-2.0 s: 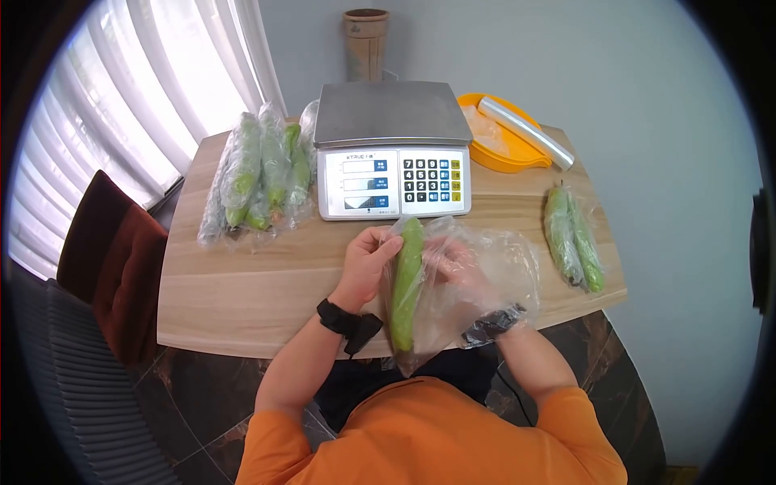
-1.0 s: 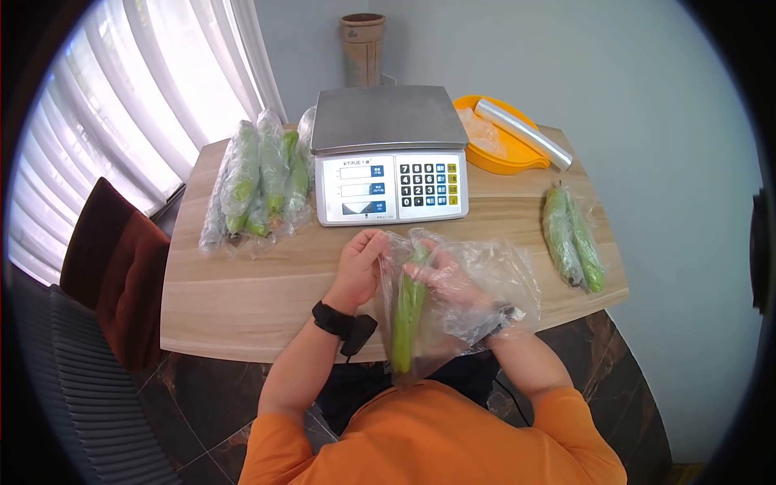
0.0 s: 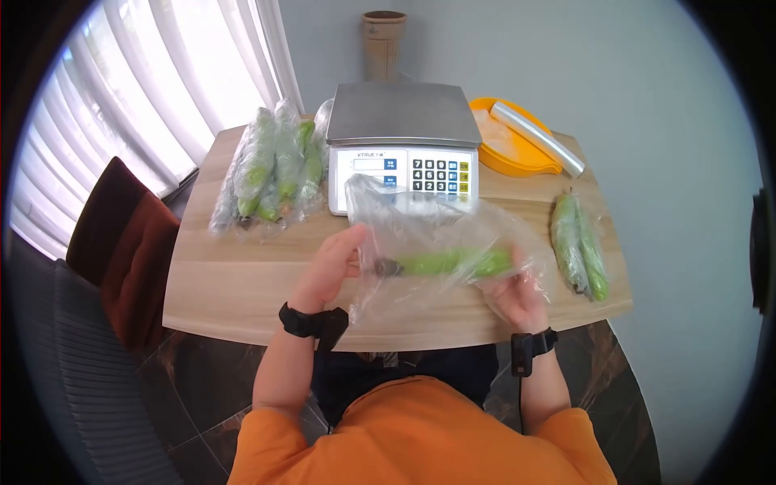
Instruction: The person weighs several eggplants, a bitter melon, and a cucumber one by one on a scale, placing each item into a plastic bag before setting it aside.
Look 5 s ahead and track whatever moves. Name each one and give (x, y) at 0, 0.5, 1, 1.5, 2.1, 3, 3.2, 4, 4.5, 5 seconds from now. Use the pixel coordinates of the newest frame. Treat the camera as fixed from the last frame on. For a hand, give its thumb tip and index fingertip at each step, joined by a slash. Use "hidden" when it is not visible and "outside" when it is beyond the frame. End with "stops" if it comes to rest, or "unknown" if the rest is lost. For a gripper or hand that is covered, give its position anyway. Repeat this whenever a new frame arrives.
slender green eggplant: (446, 263) (420, 280) (498, 254) (515, 247) (513, 251) (414, 99) (395, 101) (402, 106) (394, 103) (391, 100)
clear plastic bag: (436, 249) (419, 250) (298, 197) (275, 234) stops
left hand: (360, 227)/(379, 232) (356, 222)/(368, 219) (198, 189)/(209, 186) (185, 236)/(180, 228) (347, 294)/(341, 278) (344, 293)/(335, 277) (340, 290)/(334, 273) (336, 283)/(331, 274) (341, 294)/(332, 279) (344, 291)/(335, 282)
right hand: (518, 250)/(501, 241) (463, 311)/(454, 278) (527, 279)/(507, 267) (529, 259)/(511, 261) (524, 270)/(510, 261) (434, 118)/(444, 102) (422, 114)/(429, 99) (450, 112)/(456, 102) (416, 117)/(423, 100) (417, 123)/(420, 98)

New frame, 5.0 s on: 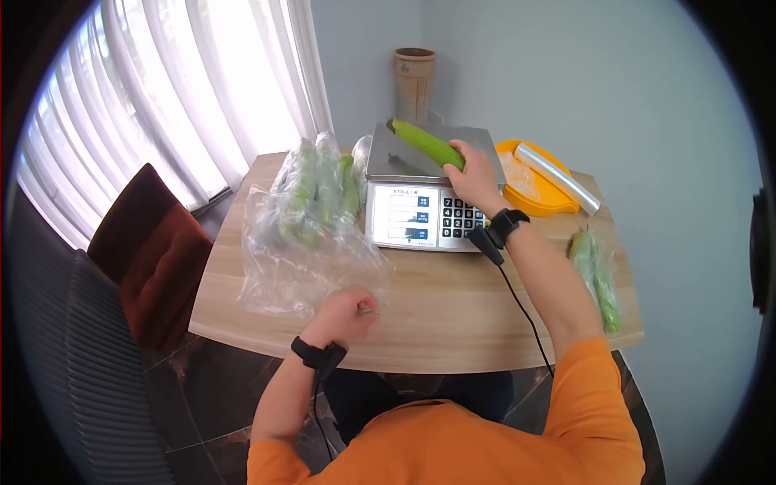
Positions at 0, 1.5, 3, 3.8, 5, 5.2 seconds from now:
slender green eggplant: (427, 143) (422, 295) (437, 300) (333, 310) (326, 308) (327, 313)
clear plastic bag: (310, 261) (452, 320) (486, 328) (412, 294) (399, 317) (401, 319)
left hand: (375, 316)/(368, 307) (533, 417)/(529, 418) (424, 300)/(444, 304) (336, 305)/(347, 295) (332, 323)/(312, 298) (328, 324)/(317, 310)
right hand: (449, 167)/(453, 143) (425, 317)/(412, 297) (457, 333)/(449, 302) (503, 294)/(499, 282) (480, 364)/(475, 358) (479, 344)/(474, 337)

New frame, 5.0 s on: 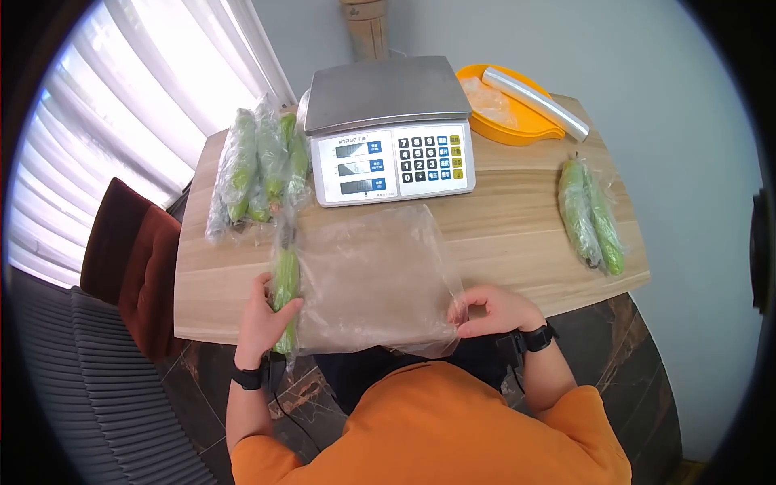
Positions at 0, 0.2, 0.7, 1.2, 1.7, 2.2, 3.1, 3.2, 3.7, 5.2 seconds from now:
slender green eggplant: (286, 286) (291, 290) (332, 296) (398, 291) (474, 274) (495, 259) (570, 208) stops
clear plastic bag: (367, 281) (371, 283) (390, 291) (419, 289) (474, 274) (495, 259) (568, 206) stops
left hand: (294, 302)/(270, 278) (290, 303)/(280, 289) (333, 315)/(321, 296) (373, 296)/(373, 280) (430, 295)/(435, 284) (417, 254)/(422, 250) (389, 229)/(396, 224) (387, 228)/(393, 223) (346, 213)/(355, 216) (327, 198)/(337, 199)
right hand: (460, 331)/(455, 323) (456, 307)/(450, 299) (463, 304)/(466, 304) (470, 282)/(469, 278) (474, 276)/(475, 267) (499, 273)/(500, 234) (532, 197)/(539, 182) (537, 196)/(543, 182) (518, 210)/(515, 198) (474, 177)/(471, 177)

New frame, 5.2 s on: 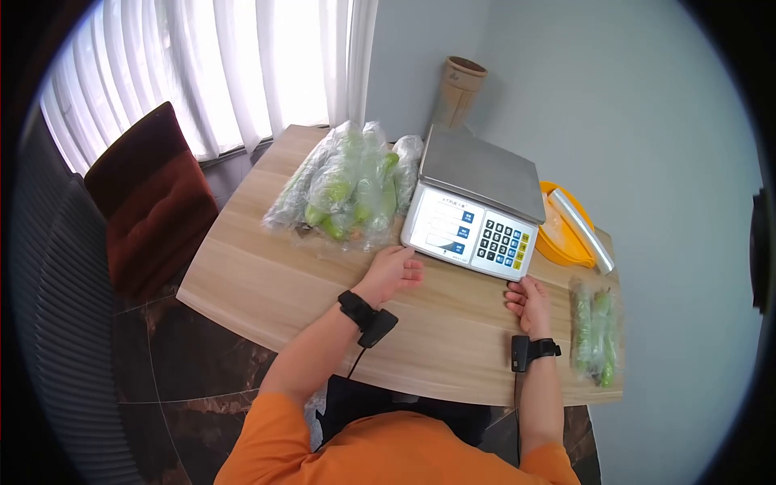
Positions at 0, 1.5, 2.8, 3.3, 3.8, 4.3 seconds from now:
plump green eggplant: (336, 178) (466, 270) (452, 299) (450, 301) (442, 292) (431, 274)
clear plastic bag: (337, 175) (472, 265) (478, 295) (487, 300) (490, 299) (472, 280)
left hand: (410, 248)/(413, 252) (475, 317)/(486, 299) (459, 289)/(471, 287) (462, 297)/(468, 287) (458, 289)/(461, 274) (447, 272)/(451, 253)
right hand: (525, 278)/(521, 277) (497, 297)/(485, 281) (546, 283)/(540, 291) (559, 281)/(553, 289) (571, 281)/(563, 275) (544, 281)/(532, 283)

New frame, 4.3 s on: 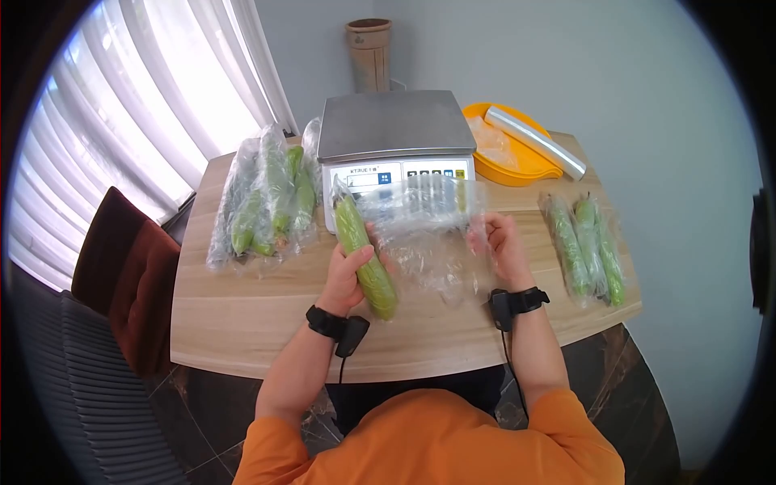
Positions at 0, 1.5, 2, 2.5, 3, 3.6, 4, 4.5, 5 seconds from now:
plump green eggplant: (363, 255) (379, 252) (391, 266) (402, 275) (405, 290) stops
clear plastic bag: (415, 242) (438, 252) (442, 266) (446, 269) (447, 277) (447, 280) (447, 276) stops
left hand: (369, 249)/(372, 226) (367, 240)/(377, 223) (385, 250)/(388, 235) (397, 258)/(397, 249) (404, 271)/(406, 262) (411, 282)/(415, 265) (404, 276)/(409, 259) stops
right hand: (495, 217)/(482, 224) (463, 265)/(445, 256) (425, 274)/(419, 244) (441, 263)/(433, 258) (436, 249)/(430, 232) (461, 230)/(453, 230) (460, 232)/(454, 233) (450, 246)/(444, 245) (453, 242)/(448, 246)

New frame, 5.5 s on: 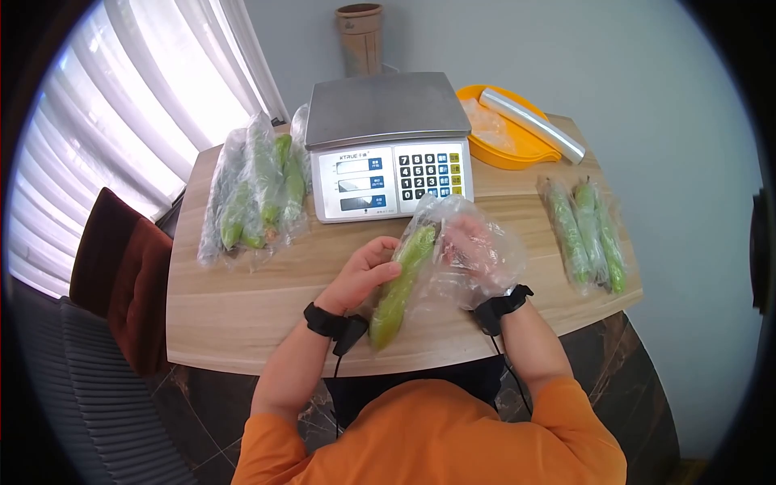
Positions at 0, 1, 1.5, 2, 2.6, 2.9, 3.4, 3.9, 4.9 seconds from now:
plump green eggplant: (403, 285) (401, 275) (404, 284) (406, 291) (404, 286) (404, 288) (400, 294) (435, 275) (576, 180)
clear plastic bag: (446, 261) (445, 257) (446, 265) (446, 267) (442, 263) (437, 263) (432, 264) (427, 249) (457, 288)
left hand: (398, 265)/(404, 246) (396, 255)/(401, 243) (397, 264)/(409, 251) (404, 271)/(416, 260) (398, 255)/(401, 257) (380, 239)/(385, 247) (361, 228)/(369, 235) (340, 220)/(350, 221) (394, 268)/(395, 266)
right hand: (449, 234)/(446, 234) (447, 233)/(440, 215) (448, 231)/(442, 219) (452, 223)/(451, 220) (444, 226)/(438, 232) (449, 224)/(443, 229) (438, 243)/(434, 236) (474, 239)/(470, 225) (629, 176)/(625, 178)

